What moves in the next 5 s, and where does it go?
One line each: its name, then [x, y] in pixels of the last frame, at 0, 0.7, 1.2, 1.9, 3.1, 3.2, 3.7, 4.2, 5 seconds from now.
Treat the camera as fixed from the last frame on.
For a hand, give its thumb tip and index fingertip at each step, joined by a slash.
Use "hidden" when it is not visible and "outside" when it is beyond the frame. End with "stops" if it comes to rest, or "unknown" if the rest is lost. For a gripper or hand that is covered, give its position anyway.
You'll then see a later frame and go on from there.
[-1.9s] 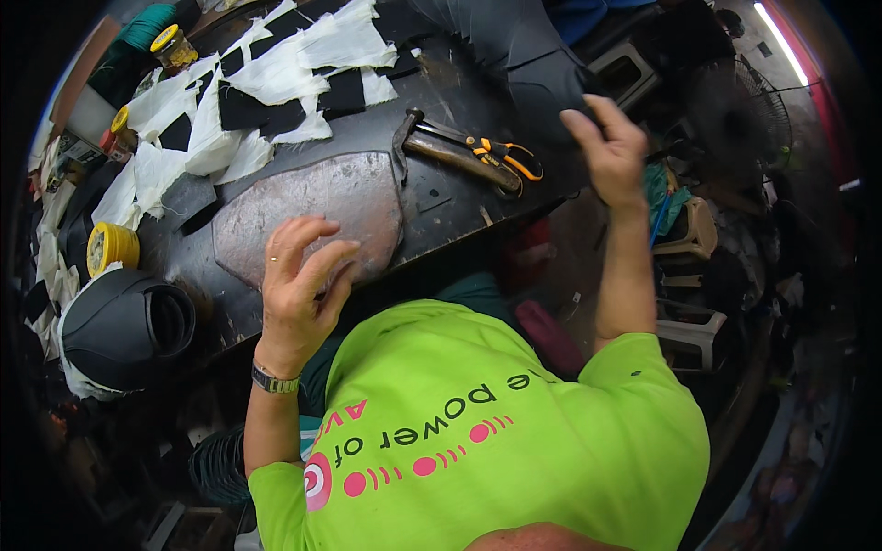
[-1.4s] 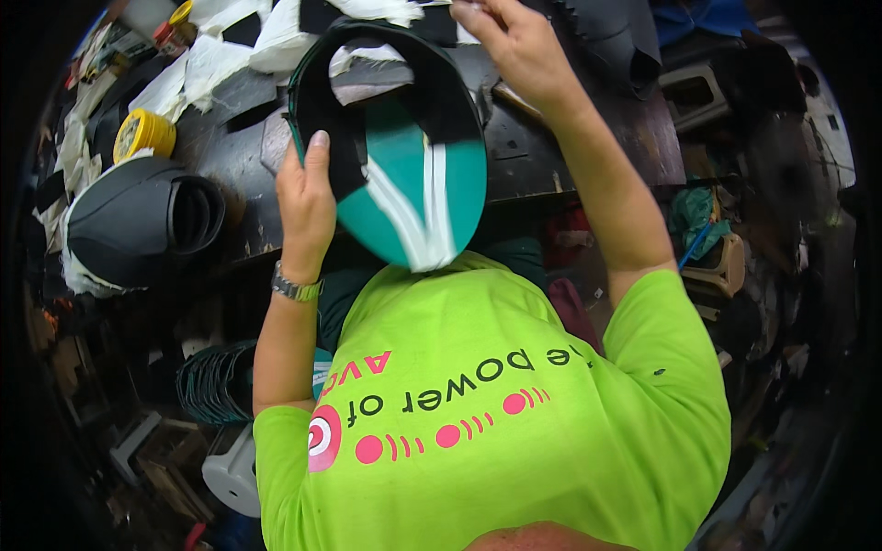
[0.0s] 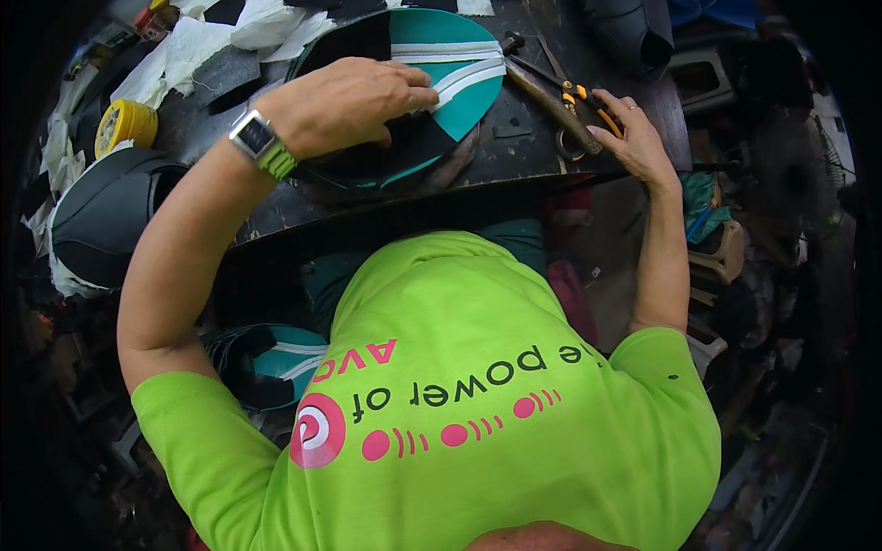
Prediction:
teal and black shoe upper: [400, 99] [394, 133] [387, 147] [383, 142] [351, 151] [328, 155] [311, 116] [326, 118] [328, 127]
orange and black scissors: [573, 91] [562, 114] [527, 176] [519, 173] [507, 160] [492, 175] [471, 213] [433, 112] [322, 103]
left hand: [387, 135]/[433, 95] [410, 130]/[431, 119] [420, 133]/[420, 126] [430, 121]/[422, 114] [315, 229]/[352, 209] [270, 204]/[290, 197] [359, 149]/[360, 129] [365, 168]/[367, 152] [384, 163]/[365, 133]
right hand: [590, 131]/[595, 91] [594, 162]/[585, 120] [564, 215]/[547, 177] [547, 225]/[543, 171] [522, 206]/[519, 165] [515, 220]/[505, 179] [504, 245]/[482, 210] [438, 179]/[435, 101] [393, 115]/[326, 82]

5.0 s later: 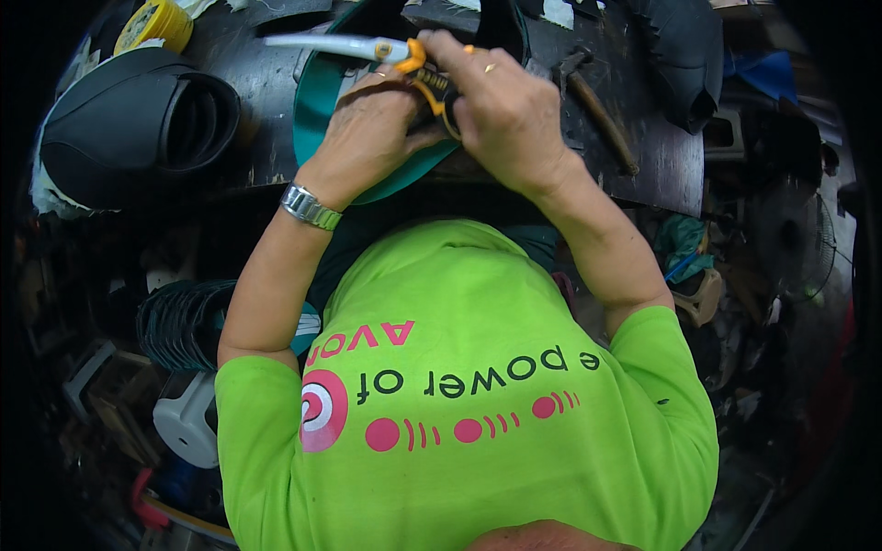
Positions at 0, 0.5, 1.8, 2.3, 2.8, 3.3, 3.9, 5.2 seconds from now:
teal and black shoe upper: [393, 83] [398, 67] [416, 79] [424, 78] [412, 89] [402, 96] [403, 98] [390, 97]
orange and black scissors: [405, 55] [479, 39] [461, 52] [546, 88] [554, 229] [529, 228] [524, 230] [518, 211]
left hand: [434, 137]/[421, 101] [433, 106]/[444, 85] [466, 142]/[454, 112] [448, 142]/[456, 130] [430, 158]/[438, 141] [436, 174]/[445, 164] [418, 181]/[432, 170] [421, 182]/[430, 171]
right hand: [469, 91]/[424, 34] [491, 98]/[498, 21] [517, 101]/[487, 40] [556, 139]/[555, 85] [616, 271]/[537, 217] [575, 250]/[517, 228] [563, 258]/[513, 233] [568, 229]/[504, 217]

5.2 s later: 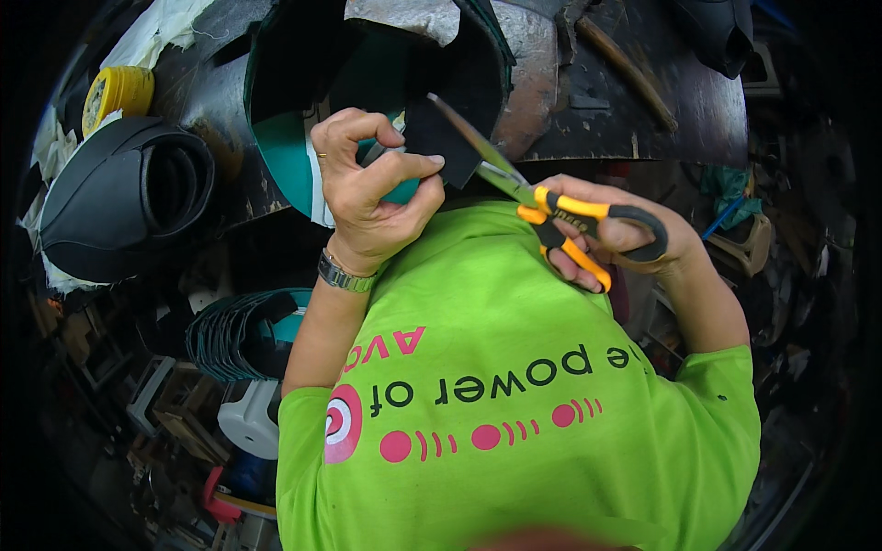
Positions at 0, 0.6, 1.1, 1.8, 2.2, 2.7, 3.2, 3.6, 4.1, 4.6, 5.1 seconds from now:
teal and black shoe upper: [372, 90] [369, 88] [371, 91] [374, 91] [377, 92] [380, 91] [368, 125] [470, 92] [459, 87] [466, 99] [476, 104]
orange and black scissors: [535, 202] [515, 199] [515, 200] [521, 204] [510, 204] [508, 196] [507, 169] [570, 55] outside outside outside
left hand: [425, 177]/[429, 167] [420, 177]/[424, 167] [420, 177]/[424, 166] [420, 177]/[424, 166] [417, 180]/[421, 170] [416, 181]/[419, 171] [268, 136]/[218, 67] [371, 113]/[340, 18] [485, 10]/outside [495, 24]/[496, 19] [441, 55]/[480, 34]
right hand: [592, 225]/[522, 205] [558, 225]/[506, 202] [552, 244]/[505, 198] [559, 253]/[510, 199] [535, 253]/[505, 207] [532, 240]/[505, 198] [542, 205]/[520, 150] [547, 119]/[571, 49] [533, 40]/outside [522, 31]/outside [526, 31]/outside

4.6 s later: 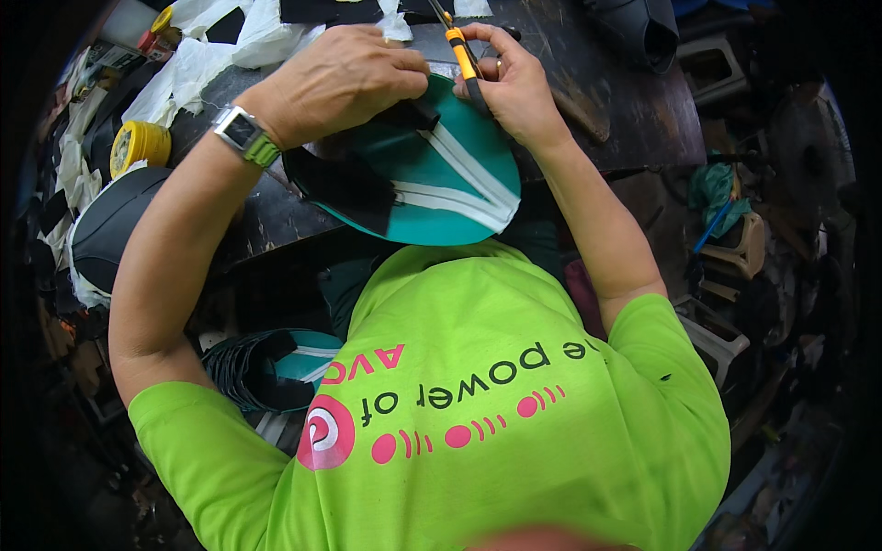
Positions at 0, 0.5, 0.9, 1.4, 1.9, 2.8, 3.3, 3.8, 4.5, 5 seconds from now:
teal and black shoe upper: [407, 149] [421, 152] [419, 163] [418, 156] [423, 156] [394, 138] [399, 136] [397, 142] stops
orange and black scissors: [455, 37] [459, 36] [541, 154] [520, 160] [521, 156] [491, 209] [504, 217] [501, 217] [479, 223] [510, 233]
left hand: [418, 84]/[418, 80] [394, 115]/[421, 93] [404, 110]/[412, 103] [416, 89]/[425, 81] [427, 96]/[420, 87] [369, 217]/[373, 199] [376, 210]/[379, 200] [358, 167]/[352, 149] [369, 198]/[371, 182] [361, 204]/[362, 186]
right hand: [455, 83]/[454, 37] [457, 82]/[466, 37] [569, 196]/[559, 143] [561, 198]/[538, 148] [562, 191]/[532, 146] [507, 242]/[493, 215] [524, 249]/[508, 219] [518, 250]/[504, 220] [510, 235]/[488, 228] [540, 265]/[512, 225]

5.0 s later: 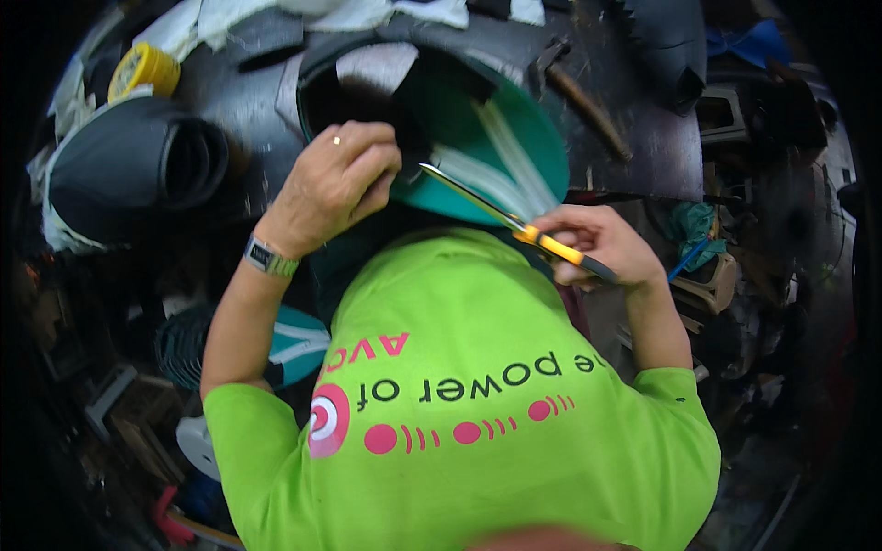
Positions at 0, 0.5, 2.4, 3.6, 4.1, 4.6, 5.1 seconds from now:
teal and black shoe upper: [434, 124] [454, 119] [454, 119] [454, 119] [412, 89] stops
orange and black scissors: [528, 234] [625, 114] stops
white fabric lining with black tongue: hidden hidden [470, 151] [454, 144] [438, 145] stops
left hand: [380, 178]/[390, 159] [336, 67]/[329, 63] [437, 125]/[439, 106] [401, 166]/[419, 138] [379, 139]/[387, 122] stops
right hand: [553, 270]/[529, 226] [635, 145]/[637, 121] [563, 98]/[549, 47] [497, 126]/[485, 114] [478, 110]/[465, 92] stops

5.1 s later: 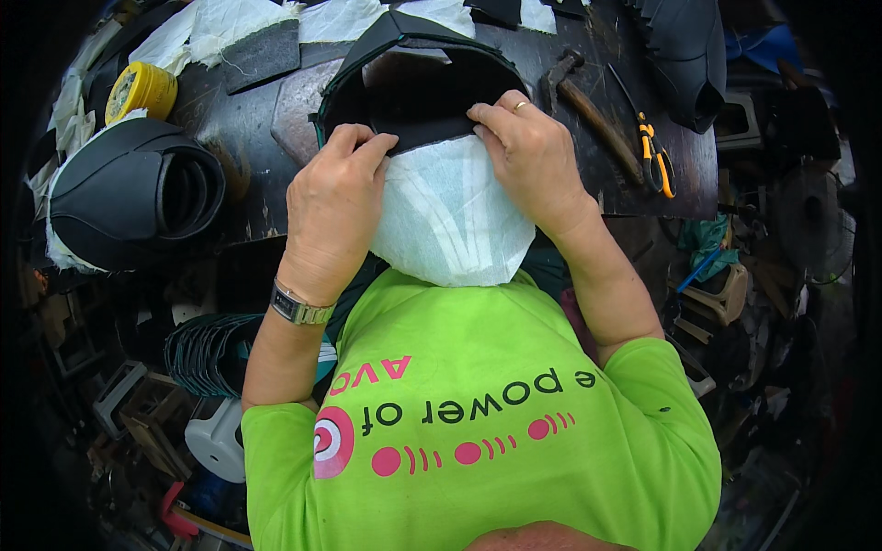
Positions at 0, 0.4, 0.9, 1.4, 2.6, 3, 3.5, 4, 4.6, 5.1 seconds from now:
teal and black shoe upper: [418, 117] [418, 119] [432, 116] [406, 105] [403, 122] [407, 137] [403, 130] [406, 133] stops
white fabric lining with black tongue: [441, 171] [441, 174] [448, 180] [440, 176] [413, 194] [393, 200] stops
left hand: [380, 161]/[384, 140] [376, 160]/[384, 138] [432, 152]/[430, 121] [435, 124]/[429, 93] [432, 170]/[431, 134] [431, 189]/[451, 162] [448, 199]/[478, 165] [448, 198]/[476, 165] [448, 204]/[458, 147] [445, 206]/[456, 161]
right hand: [487, 127]/[477, 112] [484, 128]/[478, 116] [486, 132]/[487, 104] [475, 142]/[472, 111] [501, 138]/[483, 127] [466, 107]/[463, 98] [482, 124]/[462, 104] [467, 133]/[460, 115] [486, 136]/[470, 116] [501, 154]/[476, 144]

